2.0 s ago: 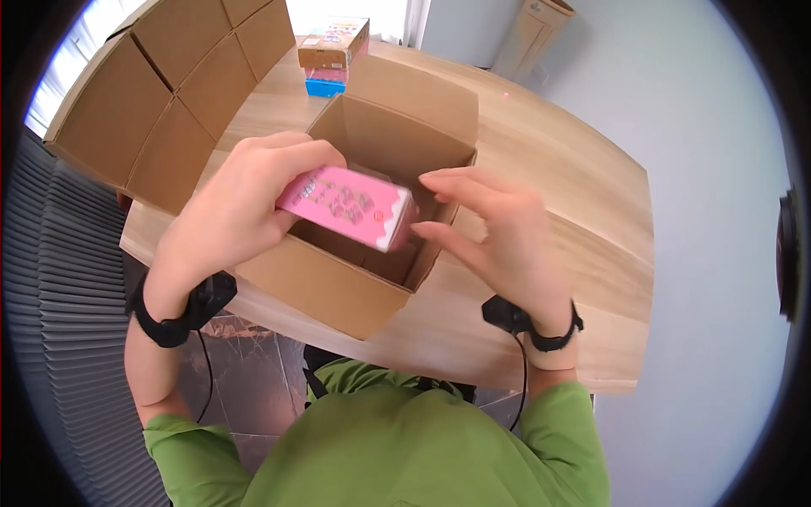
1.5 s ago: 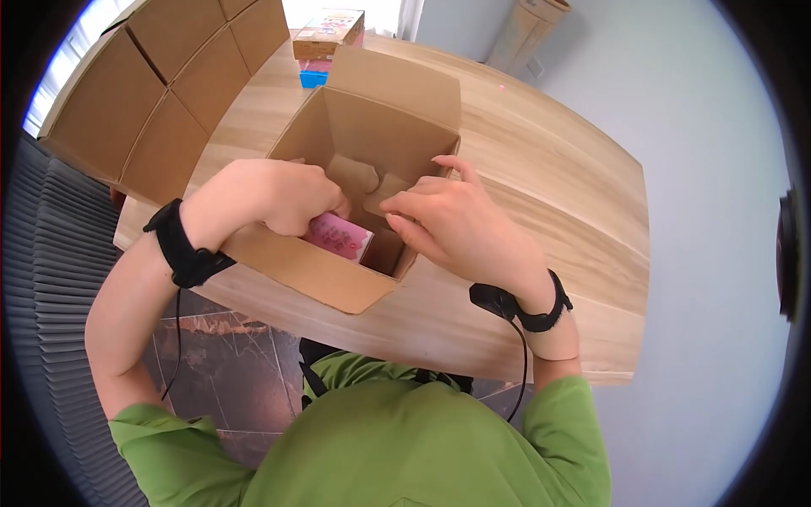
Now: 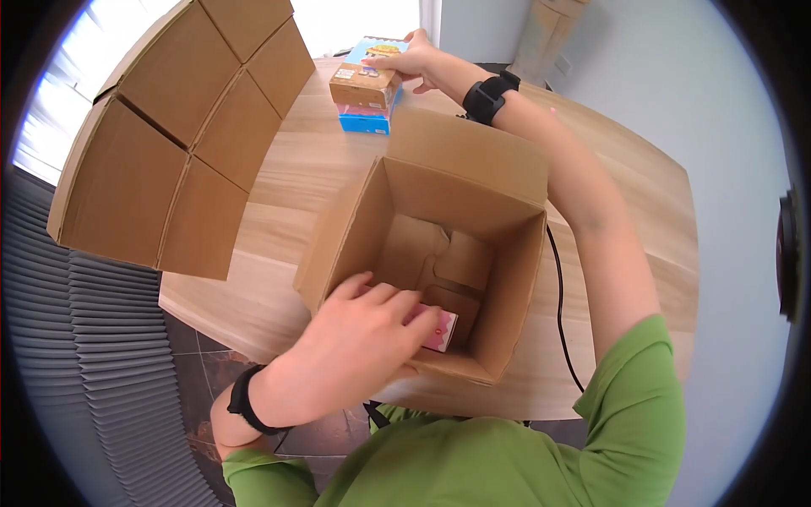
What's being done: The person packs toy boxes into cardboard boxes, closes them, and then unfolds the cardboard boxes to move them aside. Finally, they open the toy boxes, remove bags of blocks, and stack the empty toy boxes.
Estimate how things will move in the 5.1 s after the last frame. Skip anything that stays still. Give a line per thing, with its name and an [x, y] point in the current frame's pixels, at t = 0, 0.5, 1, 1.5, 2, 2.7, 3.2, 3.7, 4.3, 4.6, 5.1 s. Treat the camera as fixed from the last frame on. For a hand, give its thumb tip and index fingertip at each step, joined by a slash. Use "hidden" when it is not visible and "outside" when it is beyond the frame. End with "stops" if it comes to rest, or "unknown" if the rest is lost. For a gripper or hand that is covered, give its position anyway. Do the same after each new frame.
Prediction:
cardboard box with hinged lid: [431, 260] [442, 265] [454, 271] [446, 264] [434, 252] [444, 273] [456, 271] [470, 273] [467, 266] [435, 282] [452, 321]
pink toy box: [416, 322] [421, 321] [426, 321] [423, 329] [430, 327] [435, 325] [434, 327] [434, 324] [434, 325] [431, 318] [434, 327]
brown toy box: [369, 72] [390, 150] [424, 283] [437, 288] stops
pink toy box: [365, 108] [365, 108] [365, 108] [365, 108] [370, 85] [489, 73] [413, 248] [448, 241] [435, 235] [445, 232] [455, 263]

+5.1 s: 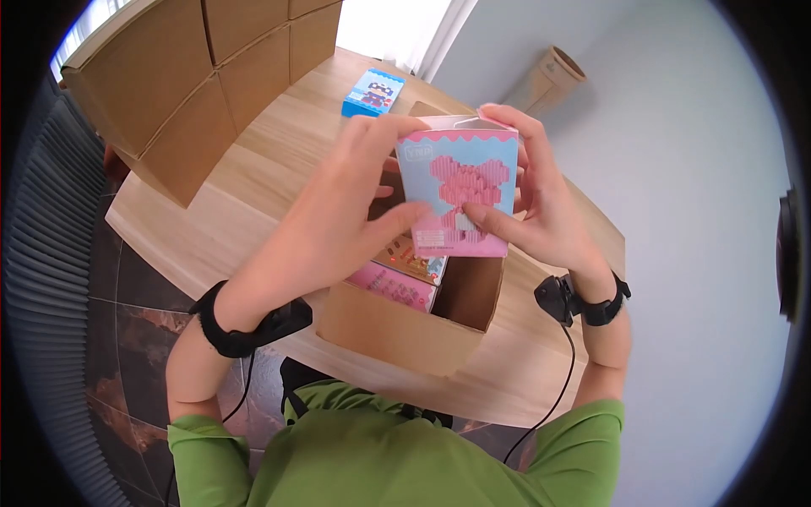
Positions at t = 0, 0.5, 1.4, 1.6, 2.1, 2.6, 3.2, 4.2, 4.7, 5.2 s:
cardboard box with hinged lid: [412, 279] [412, 279] [430, 233] [427, 226] [417, 224] [413, 273] [437, 260] [489, 254] [493, 275] [492, 282]
pink toy box: [457, 188] [441, 204] [407, 217] [407, 217] [407, 217] [407, 217] [407, 217] hidden hidden hidden
blue toy box: [373, 95] [373, 95] [373, 95] [372, 93] [390, 83] [478, 189] [419, 250] [419, 250] hidden hidden
left hand: [417, 209]/[417, 113] [364, 240]/[384, 169] [348, 238]/[365, 165] [344, 240]/[364, 169] [337, 235]/[356, 163] [351, 231]/[365, 174] [309, 368]/[315, 325] [493, 198]/[497, 169] [484, 201]/[494, 196] [433, 271]/[481, 226]
right hand: [472, 208]/[486, 115] [451, 213]/[422, 174] [400, 103]/[418, 67] [374, 115]/[389, 70] [391, 100]/[413, 60] [507, 243]/[499, 116] [503, 180]/[516, 151] [533, 270]/[554, 220] [489, 332]/[512, 261] [491, 355]/[491, 313]

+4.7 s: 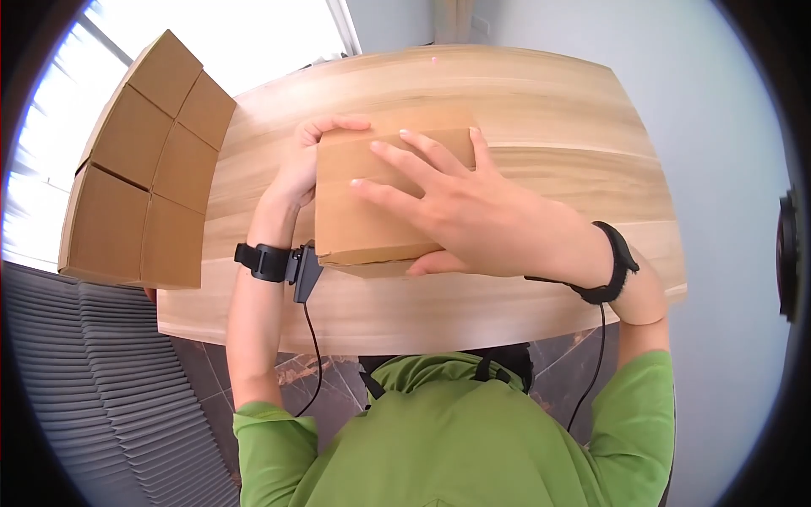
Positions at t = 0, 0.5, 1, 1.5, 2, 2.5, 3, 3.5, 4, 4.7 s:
cardboard box with hinged lid: [395, 196] [387, 206] [297, 171] [248, 172] [221, 169] [215, 166] stops
left hand: [356, 136]/[365, 124] [307, 235]/[341, 165] [322, 234]/[324, 181] [246, 213]/[189, 181] [232, 192]/[183, 173] [226, 181]/[203, 166] [221, 167]/[200, 158] [368, 218]/[370, 211] [350, 177]/[356, 183] [355, 181]/[359, 182]
right hand: [417, 256]/[366, 179] [443, 278]/[397, 239] [352, 183]/[331, 112] [289, 172]/[279, 110] [248, 169]/[243, 103] [236, 168]/[233, 107] [294, 145]/[294, 114] [457, 140]/[446, 139] [465, 124]/[449, 123] [467, 126]/[450, 123]

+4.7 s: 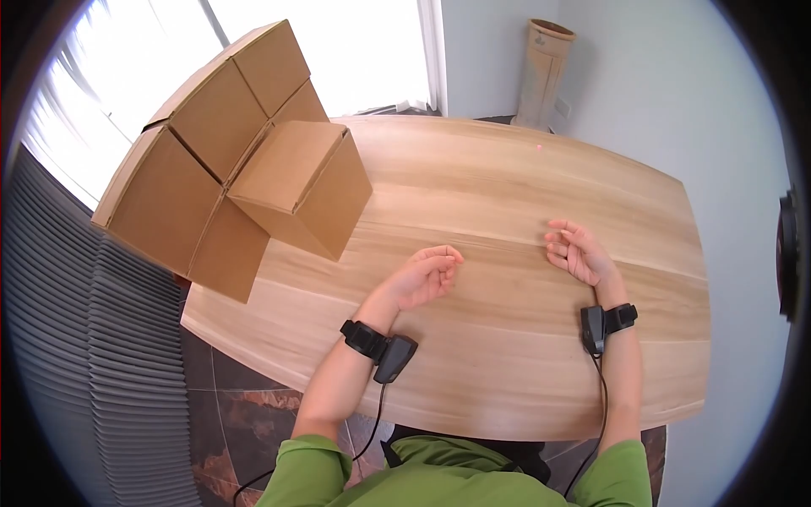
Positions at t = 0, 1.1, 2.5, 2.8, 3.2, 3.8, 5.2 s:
cardboard box with hinged lid: [304, 186] [305, 183] [583, 238] [598, 237] [599, 265] [594, 279] [594, 279]
blue toy box: hidden hidden [572, 212] [572, 212] [573, 236] [550, 186] [504, 243]
left hand: [452, 257]/[457, 260] [453, 261]/[459, 260] [537, 200]/[521, 166] [535, 210]/[511, 214] [550, 243]/[545, 242] [572, 162]/[544, 142] [495, 238]/[488, 211]
right hand: [566, 230]/[551, 222] [324, 129]/[346, 130] [683, 172]/[670, 170] [674, 178]/[661, 169] [595, 275]/[583, 224] [609, 246]/[605, 156] [579, 182]/[533, 188]

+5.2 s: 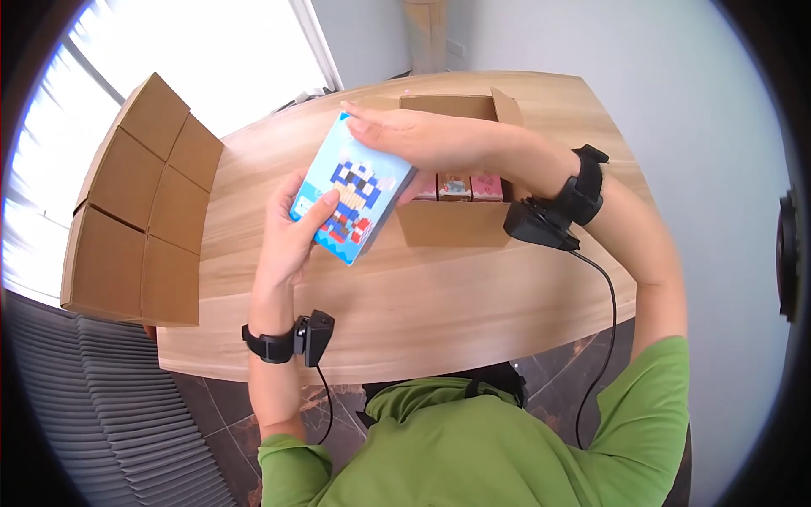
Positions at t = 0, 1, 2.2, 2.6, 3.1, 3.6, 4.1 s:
cardboard box with hinged lid: [456, 184] [472, 182] [496, 161] stops
pink toy box: [487, 186] [501, 172] [512, 168] [521, 145] [309, 203] [313, 200] [300, 219]
blue toy box: [354, 188] [270, 214] [279, 204] [275, 206] [272, 212] [248, 211] [274, 210]
left hand: [323, 187]/[321, 167] [411, 131]/[399, 88] [290, 195]/[267, 172] [288, 198]/[268, 176] [285, 197]/[263, 183] [265, 209]/[221, 176] [296, 221]/[252, 157]
right hand: [351, 109]/[345, 131] [480, 162]/[483, 152] [505, 174]/[502, 131] [525, 133]/[505, 97] [362, 164]/[362, 147] [329, 179]/[343, 143] [281, 163]/[287, 183]

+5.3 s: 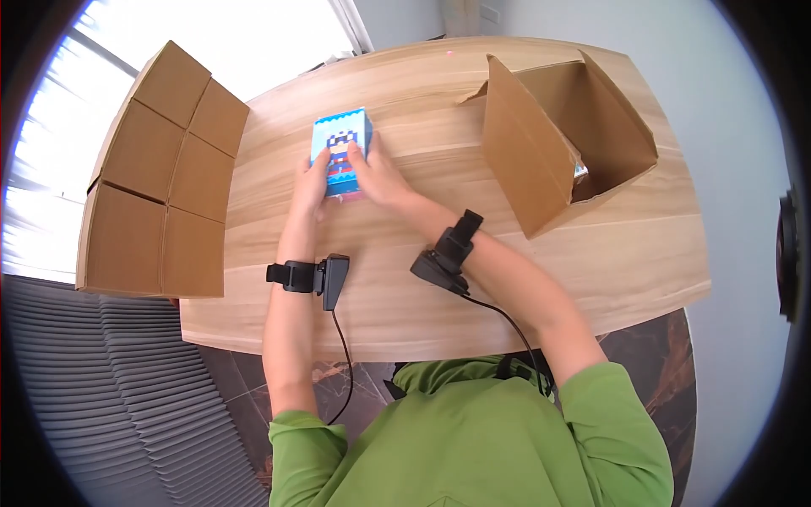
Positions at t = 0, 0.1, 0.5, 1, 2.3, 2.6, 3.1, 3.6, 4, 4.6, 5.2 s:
cardboard box with hinged lid: [564, 142] [564, 142] [564, 142] [564, 142] [564, 142] [564, 142] [564, 142] [564, 142] [576, 169] stops
pink toy box: hidden hidden hidden hidden hidden hidden hidden hidden [519, 165] [535, 33] [266, 128]
brown toy box: [578, 170] [578, 170] [578, 170] [578, 170] [361, 55] [277, 130] [282, 148] stops
pink toy box: [347, 195] [335, 195] [327, 153] [319, 177] stops
blue toy box: [341, 151] [329, 152] [312, 144] [317, 152] [270, 199] stops
left hand: [327, 149]/[333, 153] [314, 150]/[324, 155] [274, 151]/[285, 155] [323, 142]/[296, 107] [243, 147]/[264, 147] [227, 153]/[251, 147] [245, 149]/[265, 143] [425, 99]/[437, 53] [513, 137]/[500, 137] [471, 125]/[459, 105] [205, 166]/[205, 148]
right hand: [345, 145]/[371, 131] [334, 149]/[363, 132] [289, 193]/[322, 155] [626, 94]/[623, 108] outside [273, 98]/[289, 103] [283, 124]/[302, 98] [572, 61]/[572, 68] [529, 178]/[512, 132] [554, 3]/outside [257, 113]/[291, 70]

